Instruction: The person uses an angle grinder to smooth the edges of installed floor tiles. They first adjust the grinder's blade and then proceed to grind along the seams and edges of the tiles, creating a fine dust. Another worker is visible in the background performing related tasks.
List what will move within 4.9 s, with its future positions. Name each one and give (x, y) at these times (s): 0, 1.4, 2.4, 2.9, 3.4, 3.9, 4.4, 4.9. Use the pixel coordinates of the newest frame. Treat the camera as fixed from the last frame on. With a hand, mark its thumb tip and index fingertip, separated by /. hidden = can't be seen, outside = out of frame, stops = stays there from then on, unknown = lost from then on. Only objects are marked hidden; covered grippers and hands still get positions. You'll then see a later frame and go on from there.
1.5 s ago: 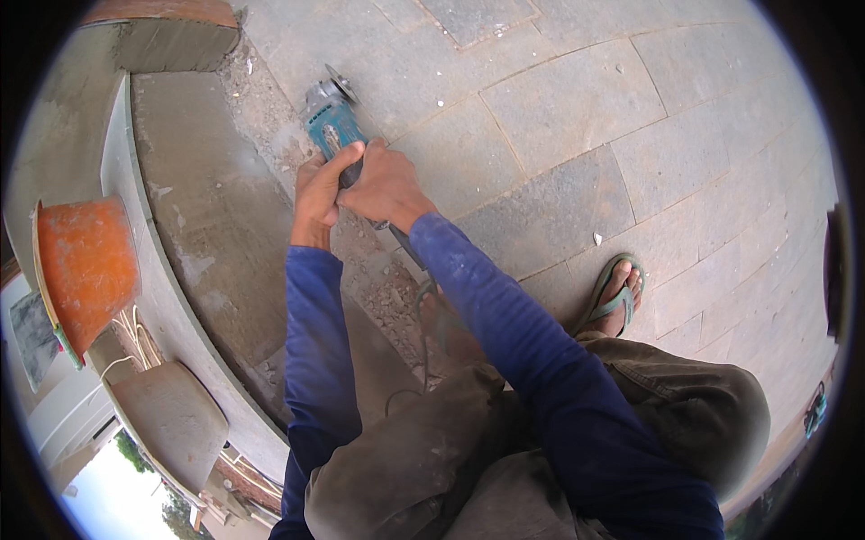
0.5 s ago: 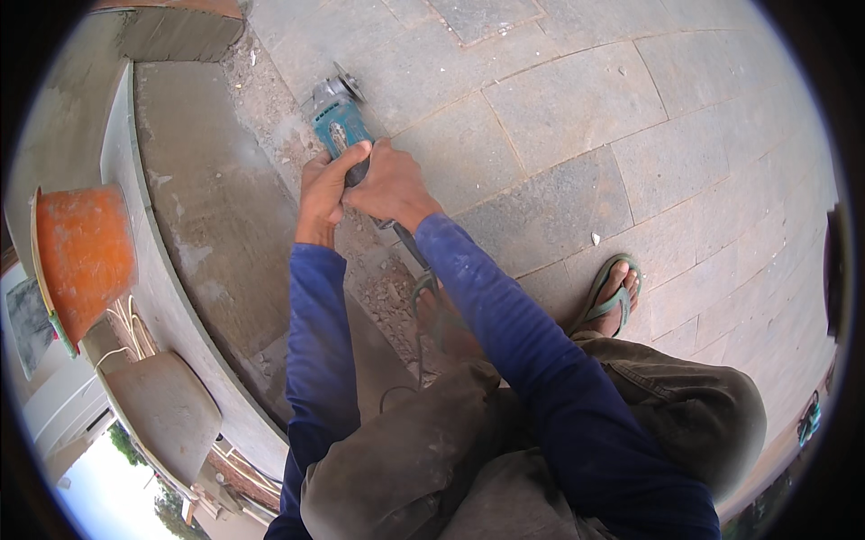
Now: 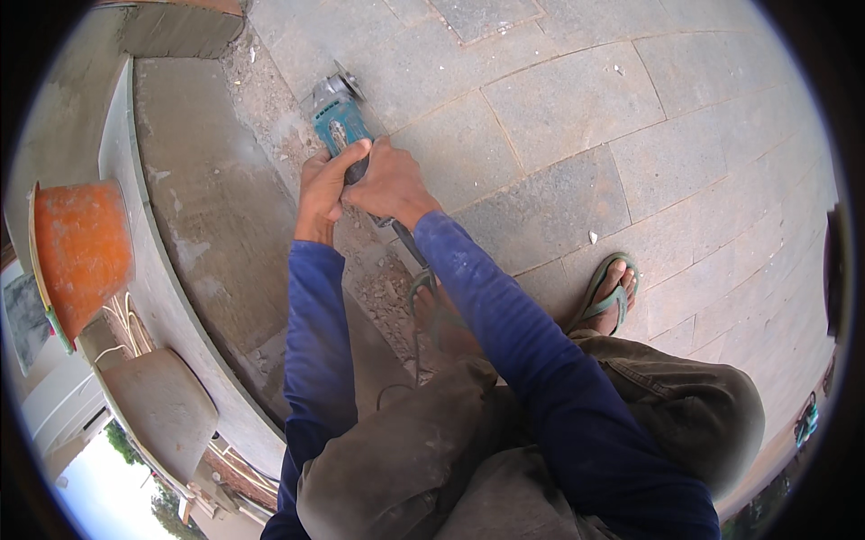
teal corded angle grinder: (346, 135) (352, 144) (356, 149) (359, 153) (363, 158) (366, 163) stops
left hand: (362, 142)/(358, 145) (369, 153)/(366, 154) (373, 161)/(369, 161) (377, 165)/(373, 164) (380, 171)/(374, 168) (383, 175)/(377, 173) stops
right hand: (348, 196)/(380, 159) (353, 206)/(386, 169) (361, 214)/(391, 175) (362, 219)/(394, 179) (363, 224)/(397, 185) (368, 229)/(399, 187) stops

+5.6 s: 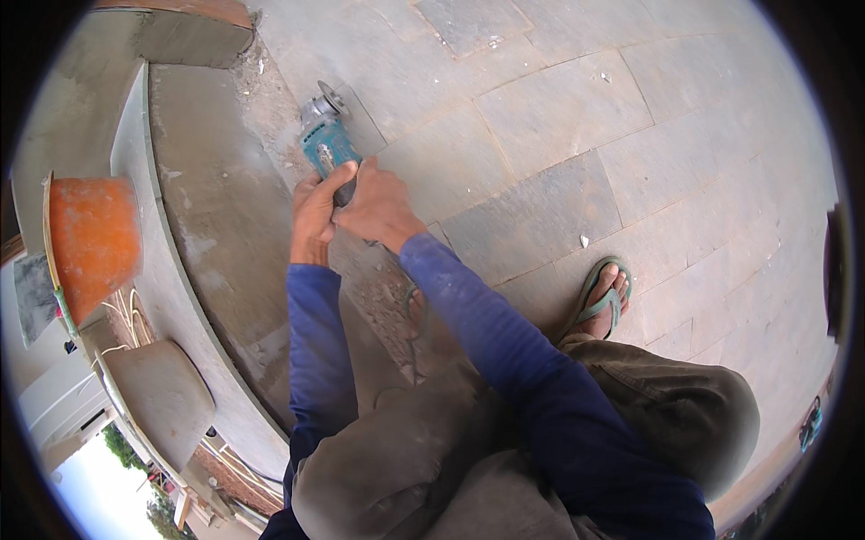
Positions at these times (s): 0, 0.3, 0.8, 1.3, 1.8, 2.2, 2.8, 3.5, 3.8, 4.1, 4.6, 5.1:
teal corded angle grinder: (333, 153) (336, 142) (336, 137) (338, 138) (341, 140) (341, 141) (341, 141) (343, 143) (343, 144) (343, 142) (314, 160) (299, 197)
left hand: (349, 164)/(346, 163) (351, 152)/(350, 153) (350, 148)/(350, 149) (352, 151)/(351, 152) (357, 154)/(355, 153) (358, 155)/(355, 154) (356, 155)/(354, 155) (358, 156)/(356, 156) (358, 155)/(356, 154) (357, 154)/(356, 155) (332, 175)/(329, 170) (322, 211)/(317, 200)
right hand: (336, 216)/(368, 178) (338, 202)/(370, 165) (339, 196)/(371, 160) (340, 197)/(370, 164) (341, 201)/(373, 166) (341, 202)/(373, 167) (340, 202)/(371, 169) (342, 204)/(373, 170) (342, 204)/(373, 169) (342, 203)/(374, 168) (321, 228)/(350, 188) (315, 260)/(341, 217)

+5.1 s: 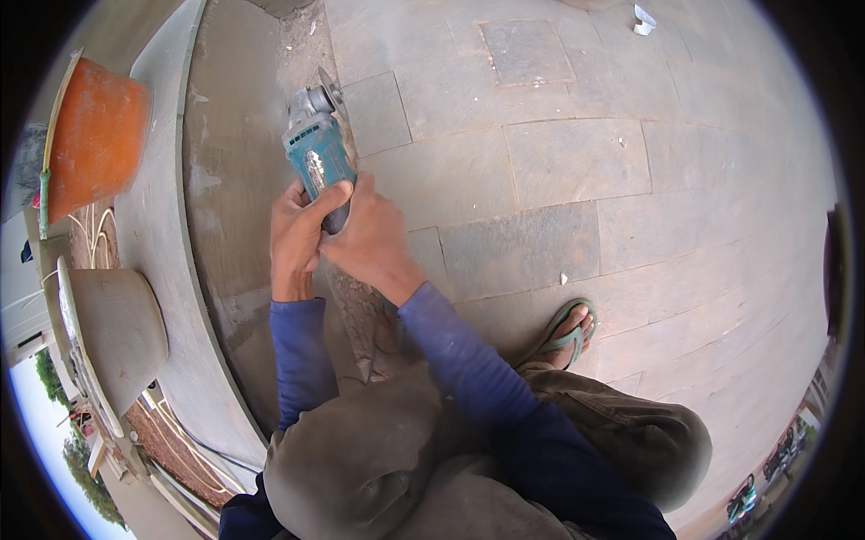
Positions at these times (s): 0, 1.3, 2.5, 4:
teal corded angle grinder: (322, 163) (463, 76) (547, 51) (487, 80)
left hand: (344, 183)/(337, 172) (413, 172)/(436, 179) (390, 137)/(368, 140) (435, 250)/(434, 248)
right hand: (318, 230)/(354, 196) (447, 131)/(464, 105) (551, 117)/(573, 83) (513, 136)/(499, 88)

